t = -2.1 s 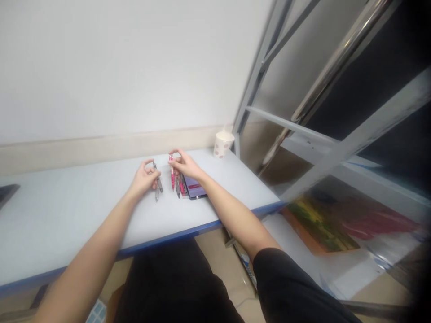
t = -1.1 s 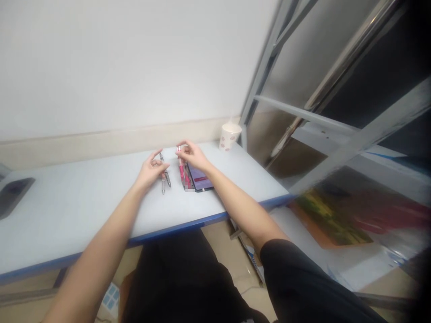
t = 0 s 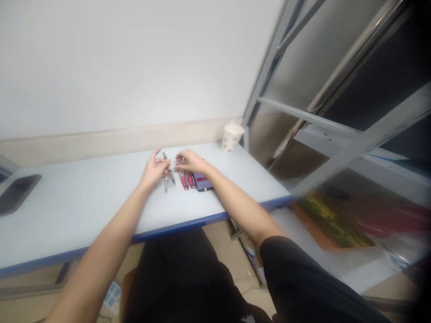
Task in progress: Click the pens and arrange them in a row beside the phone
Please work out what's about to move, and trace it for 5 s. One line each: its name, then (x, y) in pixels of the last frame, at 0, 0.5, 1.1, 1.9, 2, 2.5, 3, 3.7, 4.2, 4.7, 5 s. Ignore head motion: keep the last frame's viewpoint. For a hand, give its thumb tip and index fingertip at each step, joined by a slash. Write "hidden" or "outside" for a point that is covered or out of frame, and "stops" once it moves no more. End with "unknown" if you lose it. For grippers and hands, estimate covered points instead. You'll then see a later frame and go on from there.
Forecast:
grey click pen: (169, 169) (170, 171) (169, 157) (176, 167) (175, 166) (178, 165) (178, 164) (182, 161) (182, 155) stops
left hand: (172, 160)/(162, 149) (171, 161)/(165, 152) (166, 154)/(158, 155) (171, 163)/(165, 176) (171, 163)/(165, 176) (172, 164)/(165, 176) (173, 163)/(165, 176) (176, 162)/(165, 176) (179, 166)/(175, 176) (175, 166)/(169, 177) (176, 166)/(169, 177)
right hand: (174, 169)/(176, 162) (184, 166)/(184, 159) (172, 160)/(181, 167) (178, 166)/(180, 167) (178, 166)/(179, 165) (178, 168)/(180, 164) (180, 163)/(182, 162) (186, 162)/(188, 156) (182, 151)/(183, 145) (184, 147)/(186, 146) (187, 144)/(188, 142)

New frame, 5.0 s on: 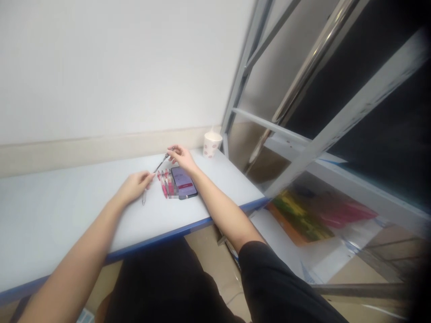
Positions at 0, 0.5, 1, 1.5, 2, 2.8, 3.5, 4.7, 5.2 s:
grey click pen: (161, 163) (162, 163) (159, 169) (158, 166) (155, 171) (156, 167) (155, 168) hidden hidden
left hand: (155, 174)/(149, 185) (156, 174)/(151, 184) (156, 174)/(154, 181) (152, 173)/(150, 174) stops
right hand: (167, 151)/(168, 150) (167, 150)/(169, 150) (162, 164)/(164, 163) (161, 168)/(164, 168) (159, 162)/(166, 170) (160, 161)/(164, 161) (160, 163)/(170, 169) unknown

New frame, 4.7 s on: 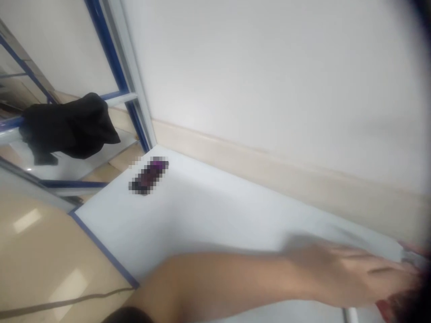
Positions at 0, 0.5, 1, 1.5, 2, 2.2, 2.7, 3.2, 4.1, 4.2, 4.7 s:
white pen with grey grip: (350, 314) (350, 314) (350, 314) (350, 314) (350, 314) (350, 314) (349, 303) (360, 312) (351, 305) (352, 305) (372, 314)

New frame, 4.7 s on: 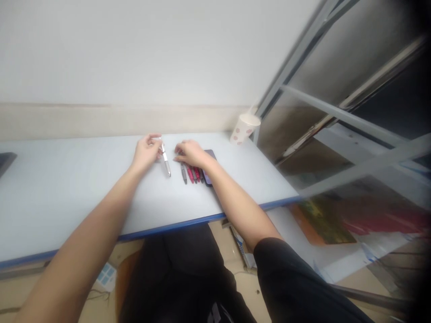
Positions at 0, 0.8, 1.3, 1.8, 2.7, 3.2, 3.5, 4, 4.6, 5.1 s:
white pen with grey grip: (165, 157) (184, 158) (184, 164) (183, 160) (188, 159) (190, 167) (194, 172) (191, 161) (194, 154) (191, 152)
left hand: (162, 142)/(160, 137) (175, 163)/(177, 165) (175, 163)/(170, 176) (173, 161)/(171, 171) (177, 167)/(174, 175) (179, 168)/(177, 185) (184, 171)/(176, 190) (176, 167)/(169, 183) (182, 169)/(178, 180) (182, 168)/(179, 174)
right hand: (175, 158)/(175, 153) (187, 161)/(197, 170) (190, 169)/(191, 170) (187, 165)/(190, 167) (194, 164)/(198, 159) (198, 170)/(202, 165) (206, 179)/(209, 173) (199, 163)/(198, 159) (204, 144)/(200, 139) (206, 135)/(209, 134)

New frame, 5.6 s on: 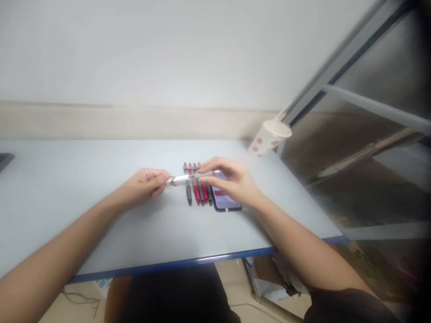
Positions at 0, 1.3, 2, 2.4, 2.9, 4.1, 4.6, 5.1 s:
white pen with grey grip: (185, 179) (177, 173) (179, 175) (194, 183) (208, 169) (174, 178) (174, 183) (175, 184)
left hand: (173, 175)/(156, 194) (170, 171)/(170, 168) (170, 172)/(170, 173) (173, 182)/(169, 178) (177, 149)/(171, 138) (180, 167)/(178, 160) (180, 169)/(177, 162) (179, 169)/(177, 163)
right hand: (199, 179)/(199, 174) (200, 177)/(201, 178) (199, 173)/(200, 178) (198, 173)/(202, 181) (197, 177)/(197, 175) (204, 206)/(194, 167) (214, 191)/(206, 154) (209, 211)/(192, 170)

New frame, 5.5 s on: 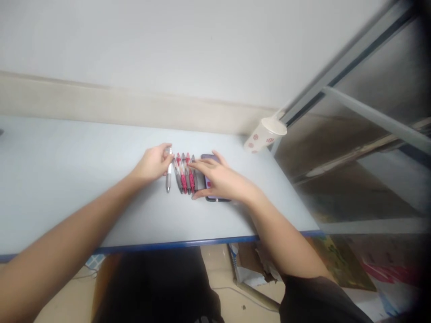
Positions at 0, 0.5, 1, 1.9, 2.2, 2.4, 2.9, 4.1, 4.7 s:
white pen with grey grip: (169, 169) (163, 171) (164, 176) (160, 190) stops
grey click pen: (177, 174) (171, 174) (165, 188) stops
red click pen: (182, 174) (175, 175) (170, 186) stops
black click pen: (187, 174) (181, 175) (175, 184) stops
red click pen: (191, 175) (185, 175) (181, 175) (181, 175) (181, 175) (183, 176) (180, 180) stops
black click pen: (195, 175) (190, 173) (187, 180) (184, 176) (187, 171) (192, 170) (190, 172) (191, 160) (190, 164)
left hand: (174, 156)/(174, 149) (167, 154)/(169, 156) (166, 155)/(165, 155) (176, 155)/(176, 157) (182, 166)/(183, 164) (183, 170)/(185, 164) (184, 170)/(181, 170) (185, 162)/(181, 170) (185, 165)/(175, 177)
right hand: (192, 197)/(186, 167) (184, 192)/(186, 186) (188, 187)/(183, 175) (181, 200)/(186, 201) (184, 192)/(183, 189) (184, 192)/(185, 190) (199, 182)/(194, 182) (203, 152)/(208, 175) (195, 168)/(197, 166)

